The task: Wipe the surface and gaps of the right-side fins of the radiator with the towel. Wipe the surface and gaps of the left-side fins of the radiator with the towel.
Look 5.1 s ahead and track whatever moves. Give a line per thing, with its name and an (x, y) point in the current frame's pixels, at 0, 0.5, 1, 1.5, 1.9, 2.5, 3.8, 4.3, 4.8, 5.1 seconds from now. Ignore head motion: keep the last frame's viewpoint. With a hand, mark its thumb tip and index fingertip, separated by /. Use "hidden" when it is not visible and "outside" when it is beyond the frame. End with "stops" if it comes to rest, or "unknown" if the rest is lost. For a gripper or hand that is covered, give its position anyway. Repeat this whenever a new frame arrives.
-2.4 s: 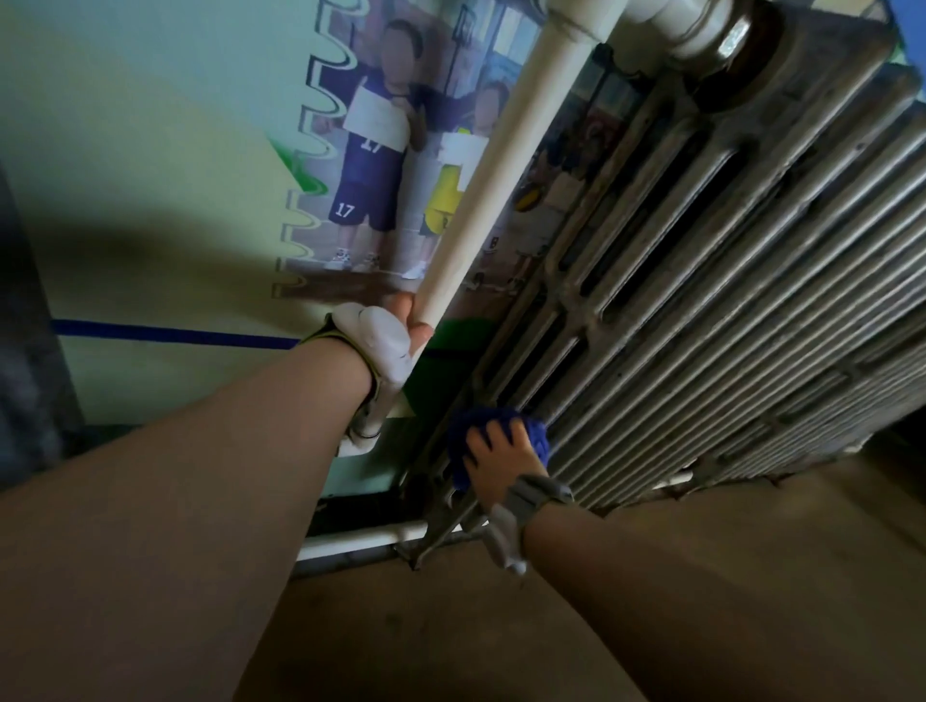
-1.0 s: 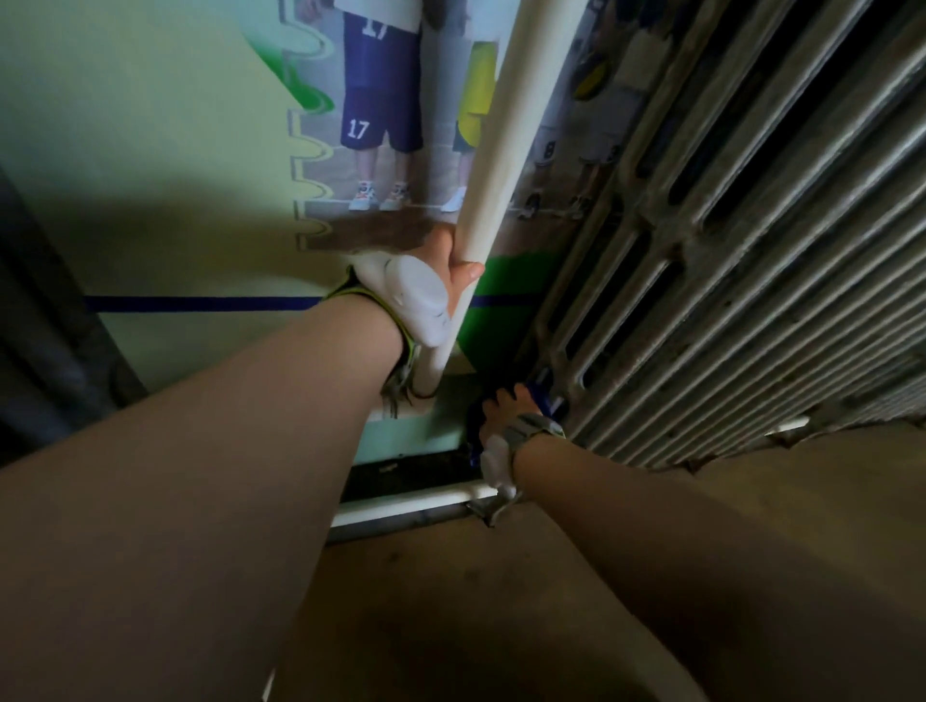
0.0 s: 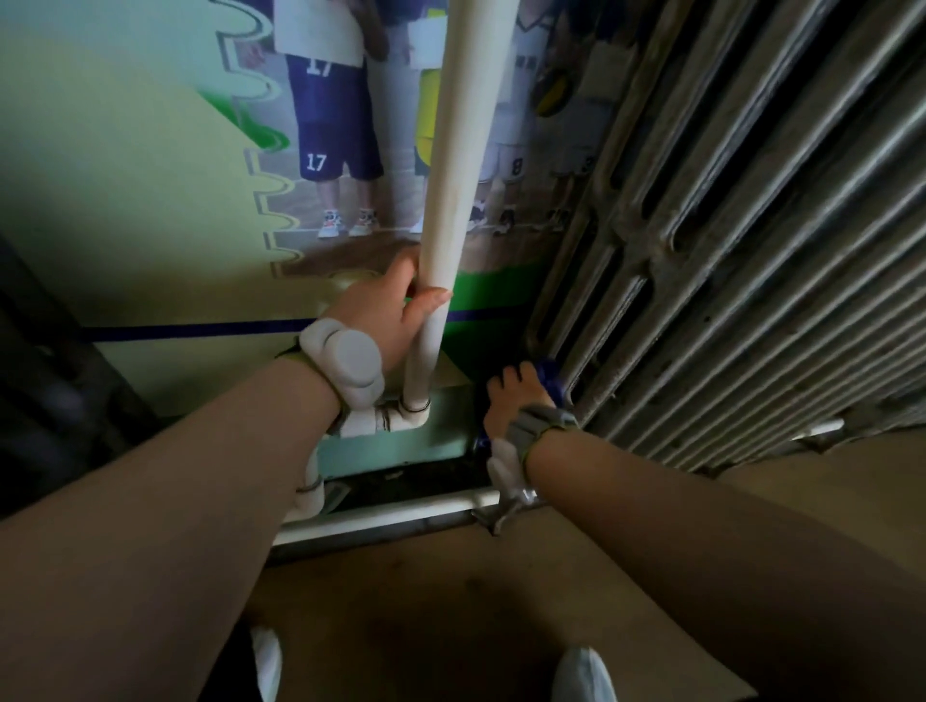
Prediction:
blue towel: (524, 391) (461, 420) (392, 452) (353, 373) hidden hidden hidden outside outside outside
left hand: (445, 285)/(428, 251) (446, 286)/(432, 254) (326, 349)/(291, 275) outside unknown

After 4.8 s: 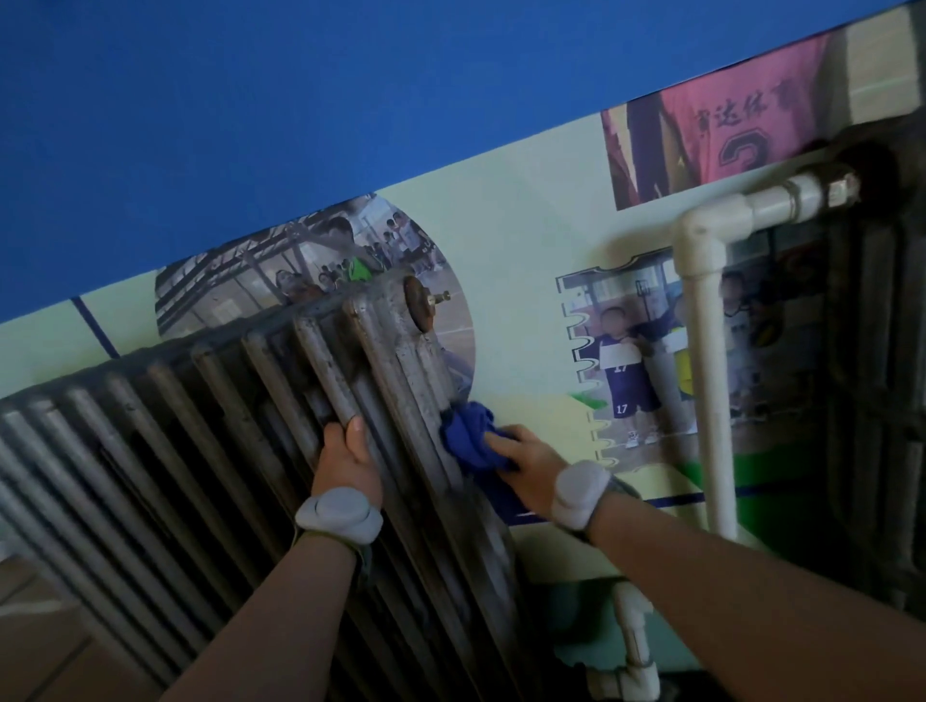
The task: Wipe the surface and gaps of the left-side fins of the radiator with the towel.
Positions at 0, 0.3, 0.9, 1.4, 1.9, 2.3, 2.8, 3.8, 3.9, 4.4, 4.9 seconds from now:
blue towel: (477, 449) (449, 315) (462, 371) (488, 459) (478, 460) (442, 373) (488, 441) (471, 490) (484, 511) (466, 424) (516, 526)
left hand: (351, 423)/(343, 423) (352, 414)/(348, 422) (352, 416)/(347, 419) (352, 415)/(347, 417) (353, 419)/(345, 421) (350, 416)/(354, 428) (350, 423)/(340, 422) (369, 438)/(358, 442) (387, 454)/(360, 458) (419, 507)/(369, 499) (415, 510)/(362, 503)
right hand: (496, 460)/(482, 425) (453, 326)/(459, 287) (467, 363)/(459, 342) (498, 458)/(488, 426) (482, 485)/(471, 440) (439, 405)/(448, 364) (502, 458)/(496, 415) (476, 520)/(474, 482) (489, 545)/(493, 508) (476, 473)/(463, 431) (529, 559)/(521, 514)

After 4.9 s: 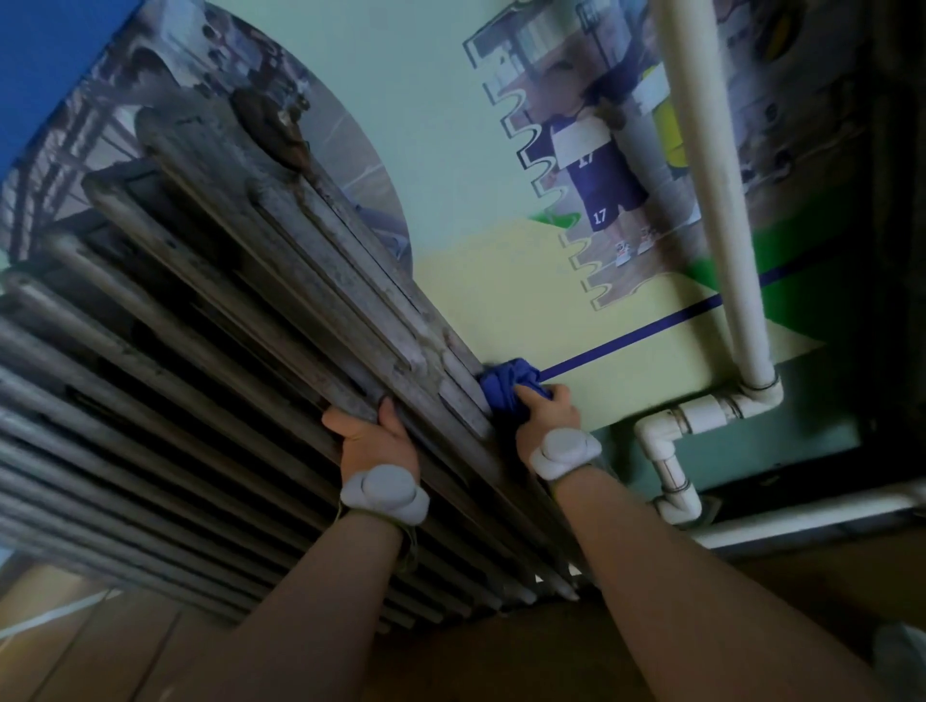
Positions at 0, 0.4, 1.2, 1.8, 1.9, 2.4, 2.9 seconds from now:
blue towel: (511, 391) (492, 366) (527, 423) (526, 443) (547, 469) (506, 408) (450, 325)
right hand: (532, 420)/(514, 378) (507, 409)/(491, 363) (533, 457)/(524, 419) (534, 479)/(524, 435) (554, 493)/(543, 448) (516, 439)/(518, 409) (476, 355)/(466, 319)

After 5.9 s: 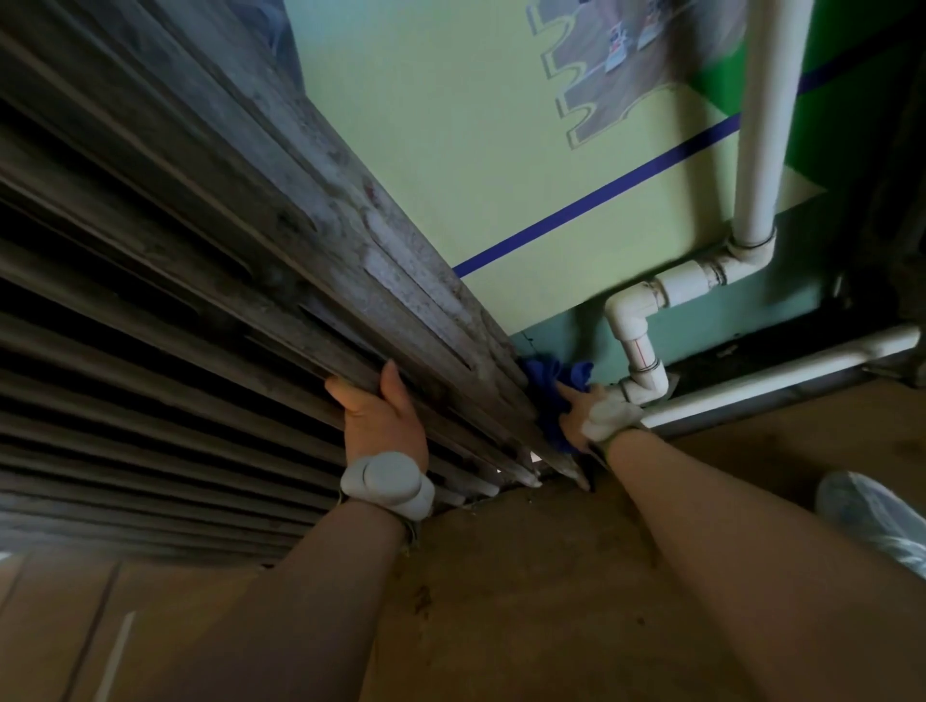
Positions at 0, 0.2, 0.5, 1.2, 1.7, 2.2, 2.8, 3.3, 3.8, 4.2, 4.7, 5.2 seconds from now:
blue towel: (553, 391) (547, 350) (493, 317) (525, 356) (557, 403) (528, 356) (138, 171) hidden (91, 149) outside outside (309, 275)
right hand: (564, 416)/(557, 386) (554, 353)/(544, 323) (500, 361)/(491, 313) (523, 389)/(518, 344) (557, 426)/(560, 398) (519, 353)/(527, 339) (179, 256)/(103, 97) unknown

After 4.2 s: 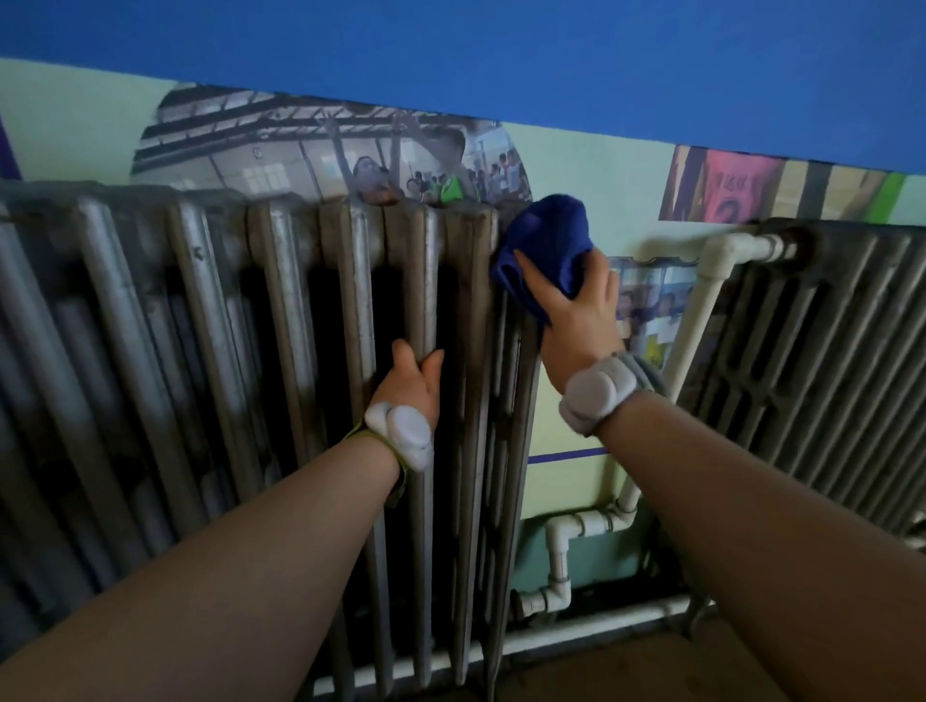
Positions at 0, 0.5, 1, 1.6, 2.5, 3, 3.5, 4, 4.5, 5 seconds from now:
blue towel: (543, 249) (549, 333) (524, 438) (526, 421) (514, 509) (521, 462) (529, 533) (506, 624) (504, 595) (499, 643)
left hand: (433, 351)/(398, 344) (432, 347)/(391, 335) (432, 347)/(390, 338) (430, 350)/(386, 336) (433, 358)/(387, 342) (443, 474)/(395, 442) (431, 478)/(382, 461) stops
right hand: (558, 312)/(518, 253) (557, 376)/(531, 329) (538, 470)/(505, 429) (535, 457)/(509, 420) (524, 544)/(497, 499) (537, 494)/(510, 454) (527, 560)/(510, 524) (525, 694)/(495, 624) (512, 646)/(488, 589) (507, 686)/(482, 631)

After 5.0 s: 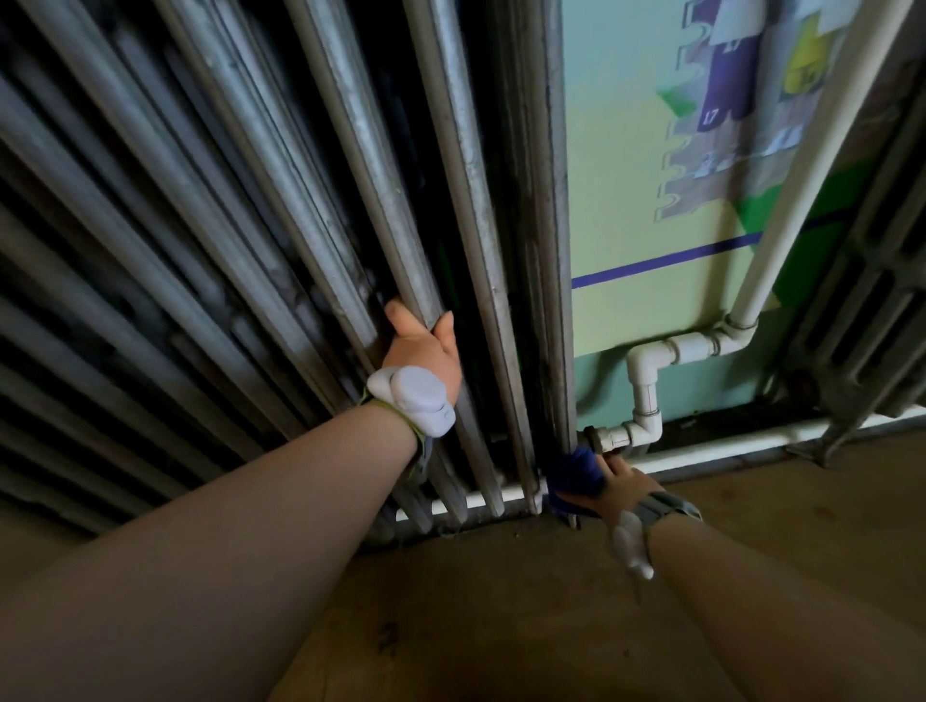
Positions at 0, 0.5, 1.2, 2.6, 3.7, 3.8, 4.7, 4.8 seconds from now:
blue towel: (572, 479) (563, 407) outside outside (512, 397) (498, 386) (469, 314) (466, 246)
left hand: (442, 312)/(380, 295) (391, 296)/(383, 286) (283, 182)/(273, 168) (296, 211)/(275, 175) (329, 243)/(299, 206) (333, 254)/(303, 218) (376, 344)/(338, 306) (382, 358)/(346, 317)
right hand: (582, 518)/(552, 469) (589, 433)/(534, 410) outside (476, 97)/outside (545, 426)/(486, 395) (535, 406)/(486, 391) (510, 343)/(458, 313) (515, 301)/(453, 249)

